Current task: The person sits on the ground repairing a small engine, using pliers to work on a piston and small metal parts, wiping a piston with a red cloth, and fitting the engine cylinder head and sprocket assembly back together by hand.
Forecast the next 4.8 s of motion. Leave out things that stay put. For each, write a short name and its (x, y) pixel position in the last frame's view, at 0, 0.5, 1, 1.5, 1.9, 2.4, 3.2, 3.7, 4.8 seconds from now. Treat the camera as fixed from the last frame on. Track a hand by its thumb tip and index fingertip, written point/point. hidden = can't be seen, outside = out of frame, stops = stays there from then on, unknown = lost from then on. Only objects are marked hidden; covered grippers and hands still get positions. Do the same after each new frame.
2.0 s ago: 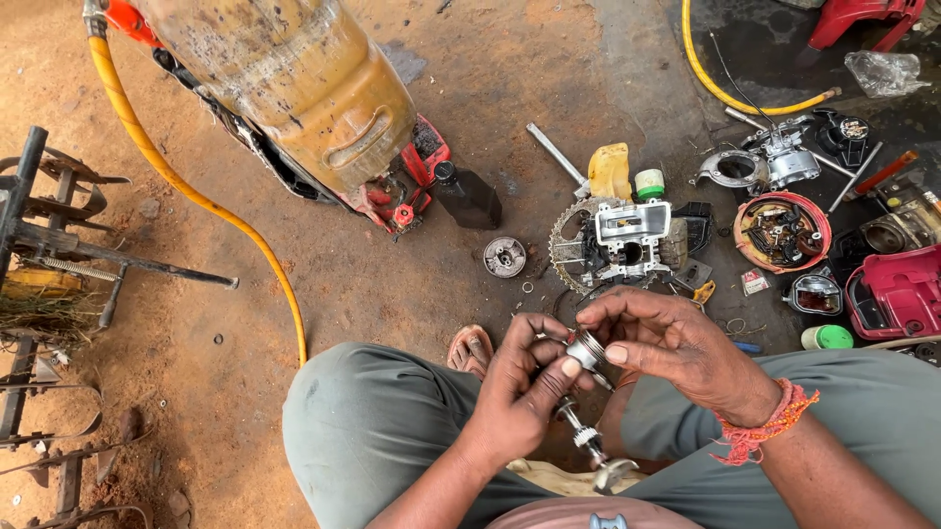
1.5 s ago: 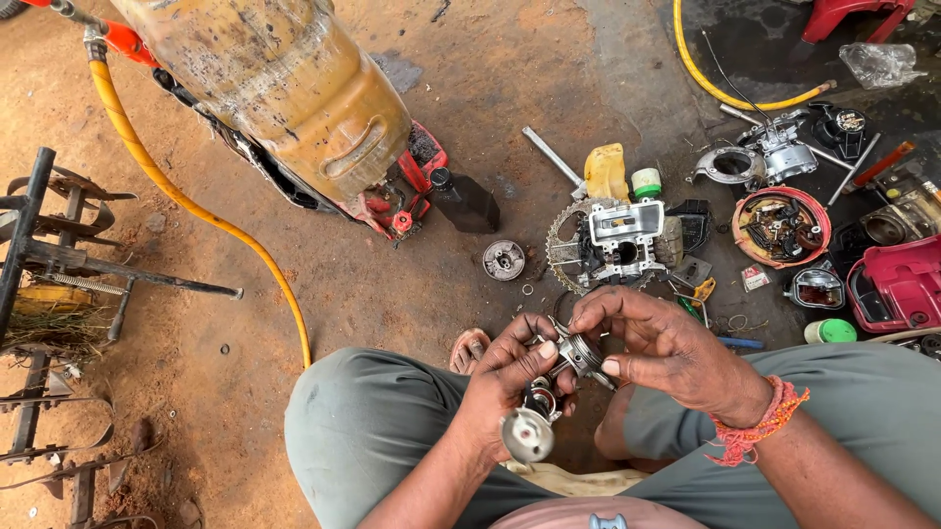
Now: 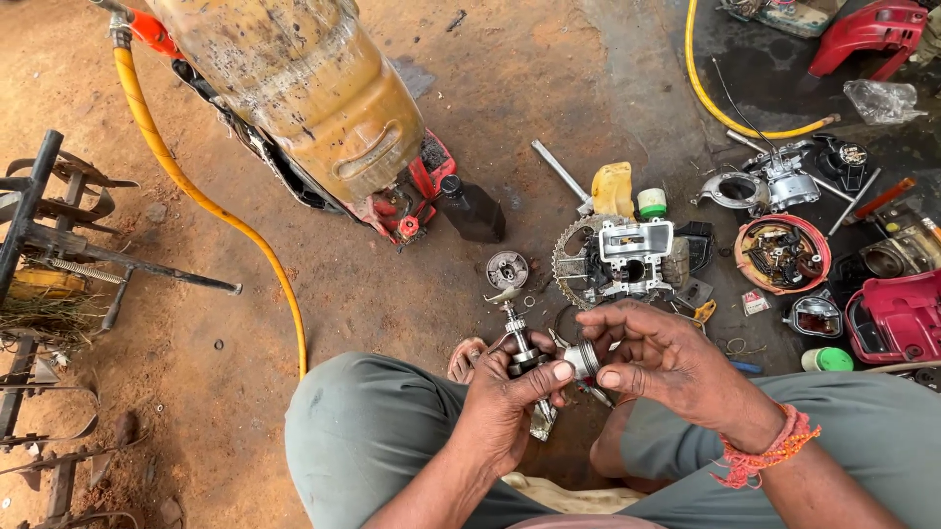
crankshaft with piston: (532, 353) (531, 353) (530, 354) (529, 353) (513, 348) (577, 398) (585, 389) (575, 396) (570, 409)
left hand: (562, 366)/(547, 346) (560, 367)/(547, 347) (557, 366)/(544, 348) (558, 367)/(548, 352) (553, 369)/(530, 350) (586, 421)/(582, 383) (604, 403)/(586, 351) (600, 404)/(584, 365) (571, 361)/(605, 402)
right hand: (604, 377)/(581, 324) (601, 388)/(587, 338) (591, 389)/(578, 342) (589, 388)/(581, 344) (581, 399)/(573, 307) (612, 372)/(595, 330) (624, 392)/(601, 372) (625, 391)/(598, 380) (637, 344)/(590, 300)

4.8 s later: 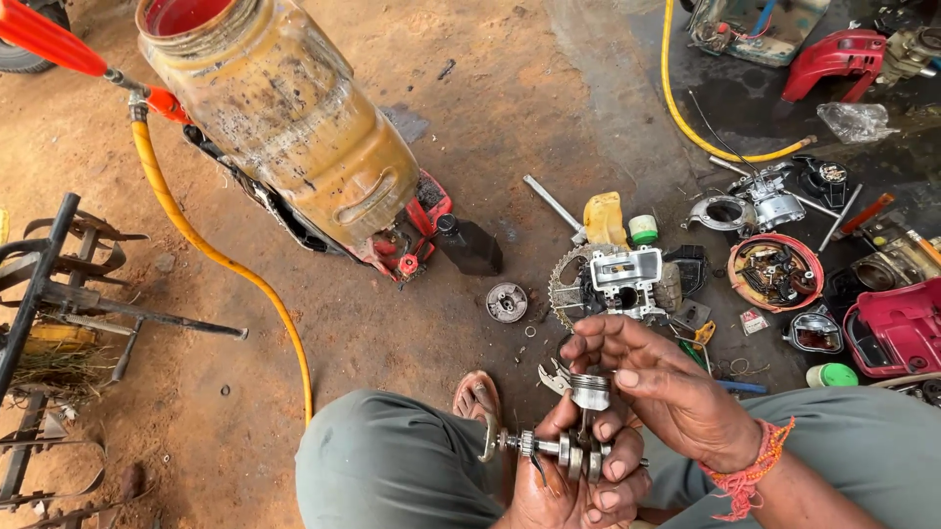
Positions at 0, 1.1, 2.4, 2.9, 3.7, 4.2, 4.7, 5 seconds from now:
crankshaft with piston: (566, 441) (565, 450) hidden hidden (308, 321) (250, 352) (274, 324) (358, 321)
black oil bottle: (470, 247) (470, 247) (470, 247) (470, 247) (470, 247) (458, 287) (429, 307) (421, 310)
left hand: (566, 392)/(599, 433) (542, 402)/(603, 428) unknown
right hand: (626, 373)/(580, 332) (616, 400)/(586, 368) (652, 393)/(644, 342) outside/(846, 476) (597, 358)/(582, 320) (410, 277)/(426, 248) (430, 305)/(414, 304) (410, 319)/(407, 294)

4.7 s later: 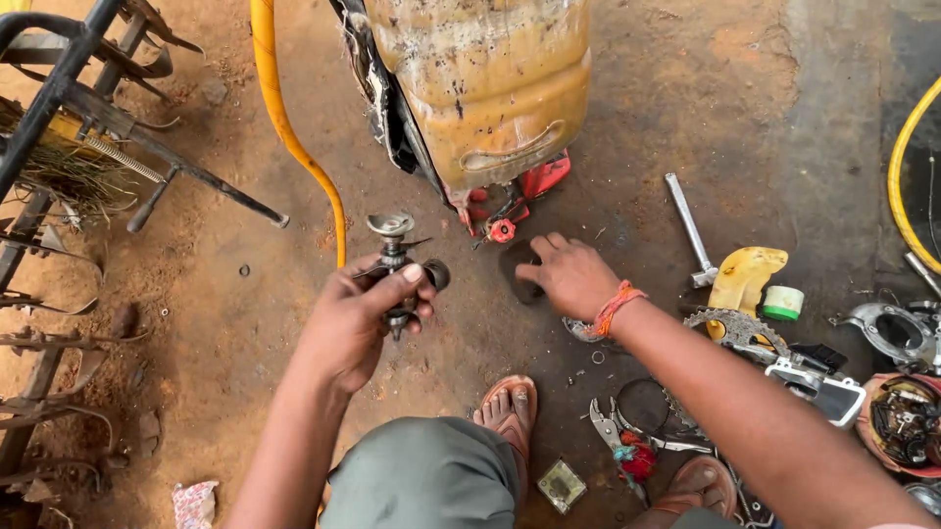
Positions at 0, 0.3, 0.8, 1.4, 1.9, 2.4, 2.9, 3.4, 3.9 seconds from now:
crankshaft with piston: (398, 273) (457, 269) (494, 269) (490, 275) (481, 268) (515, 273) (527, 283) (498, 248) (505, 245)
black oil bottle: (525, 273) (517, 273) (529, 284) (520, 285) (519, 278) (542, 286) (544, 296) (506, 276) (506, 269)
black bottle cap: hidden hidden hidden hidden hidden (595, 300) (588, 313) (575, 318) (573, 318)
left hand: (418, 281)/(424, 285) (477, 287)/(469, 286) (510, 295)/(505, 267) (510, 298)/(497, 261) (501, 294)/(495, 277) (525, 317)/(520, 252) (527, 318)/(524, 279) (511, 292)/(524, 270) (515, 291)/(529, 271)
right hand: (546, 287)/(528, 277) (522, 297)/(527, 265) (544, 295)/(533, 267) (545, 303)/(538, 270) (560, 295)/(537, 278) (589, 313)/(598, 278) (582, 328)/(592, 292) (566, 336)/(583, 301) (565, 337)/(583, 302)

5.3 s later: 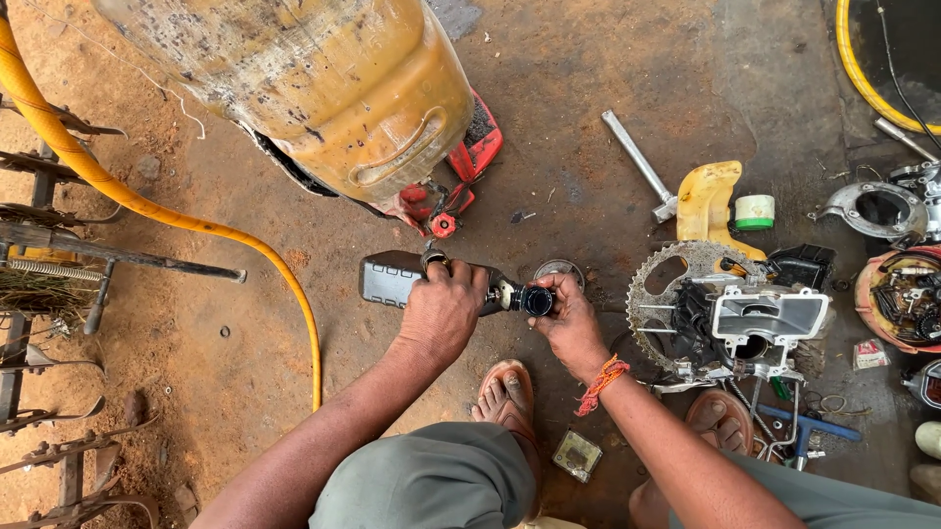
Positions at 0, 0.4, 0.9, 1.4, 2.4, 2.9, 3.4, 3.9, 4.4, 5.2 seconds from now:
crankshaft with piston: (434, 260) (435, 261) (455, 281) (434, 299) (355, 348) (533, 374) (633, 399) (606, 407) (597, 403) (586, 399)
black oil bottle: (429, 284) (427, 284) (480, 288) (464, 297) (459, 311) stops
black bottle cap: (538, 301) (535, 302) (545, 295) (581, 285) (652, 270) (893, 333) (793, 390) (720, 387) (710, 388) (717, 372)
left hand: (462, 307)/(465, 278) (461, 309)/(464, 280) (467, 314)/(452, 282) (472, 323)/(440, 286) (391, 346)/(373, 325) (550, 391)/(554, 338) (675, 404)/(652, 382) (649, 410)/(627, 389) (641, 405)/(618, 388) (619, 386)/(605, 383)
right hand: (529, 322)/(537, 285) (527, 324)/(535, 288) (535, 317)/(547, 279) (568, 313)/(588, 266) (629, 302)/(666, 246) (853, 370)/(915, 292) (771, 434)/(804, 351) (710, 425)/(720, 357) (703, 423)/(710, 360) (706, 417)/(714, 343)

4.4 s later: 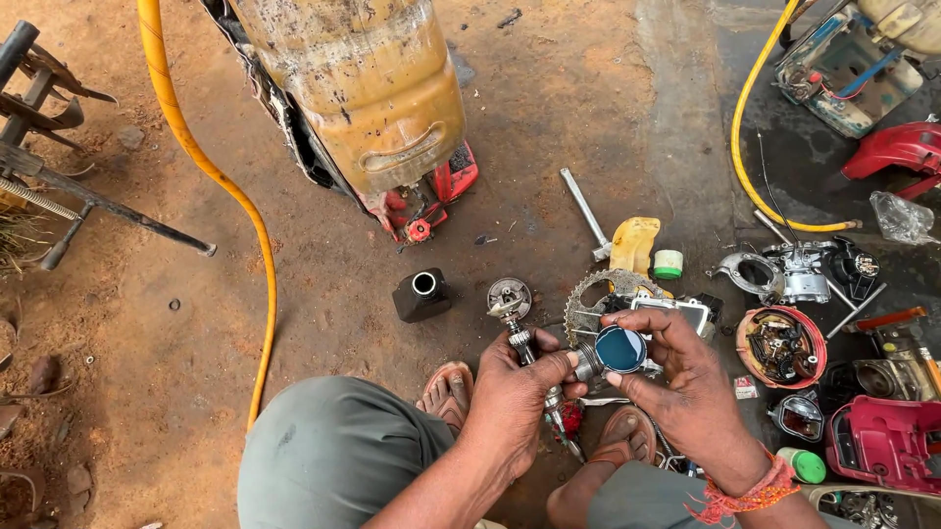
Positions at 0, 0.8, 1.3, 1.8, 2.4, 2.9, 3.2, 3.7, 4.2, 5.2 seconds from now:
crankshaft with piston: (534, 356) (525, 351) (529, 351) (534, 351) (536, 344) (534, 348) (525, 344) (521, 346) (478, 327) (356, 273)
black bottle cap: (619, 350) (626, 339) (627, 344) (615, 345) (615, 341) (611, 347) (619, 338) (581, 354) hidden hidden
left hand: (568, 357)/(551, 346) (552, 340)/(542, 339) (556, 351)/(547, 335) (561, 352)/(549, 335) (575, 355)/(555, 339) (568, 348)/(549, 339) (553, 337)/(536, 332) (544, 365)/(543, 345) (608, 317)/(613, 293) (367, 249)/(354, 248)
right hand: (612, 380)/(621, 326) (614, 373)/(625, 317) (617, 376)/(629, 319) (608, 377)/(620, 321) (606, 377)/(616, 318) (606, 376)/(609, 321) (605, 372)/(612, 316) (573, 390)/(577, 333) unknown

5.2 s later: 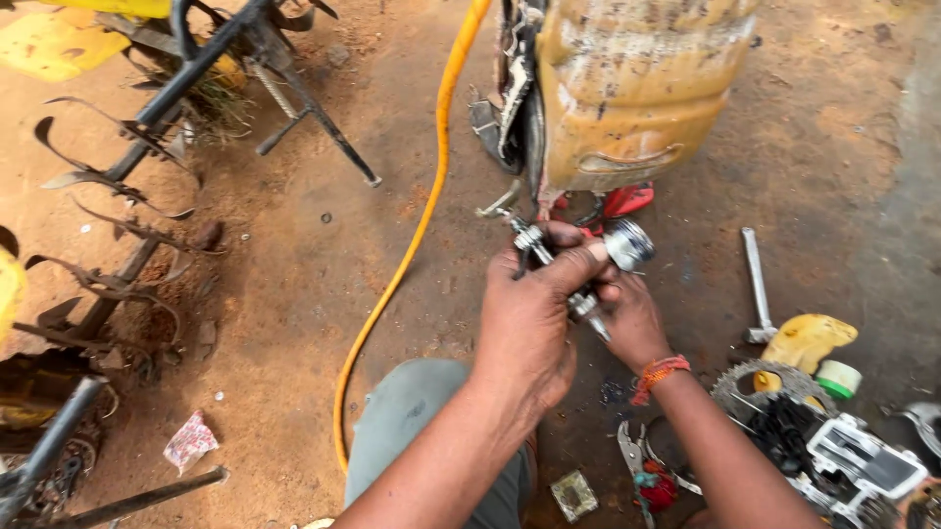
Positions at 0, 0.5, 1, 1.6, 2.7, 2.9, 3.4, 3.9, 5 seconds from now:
crankshaft with piston: (570, 264) hidden hidden (730, 359) (913, 468) (878, 463) (857, 470) (860, 472) (824, 446)
silver engine cylinder block: (853, 467) hidden hidden hidden (859, 441) (834, 435) (830, 438) (830, 441) (813, 429)

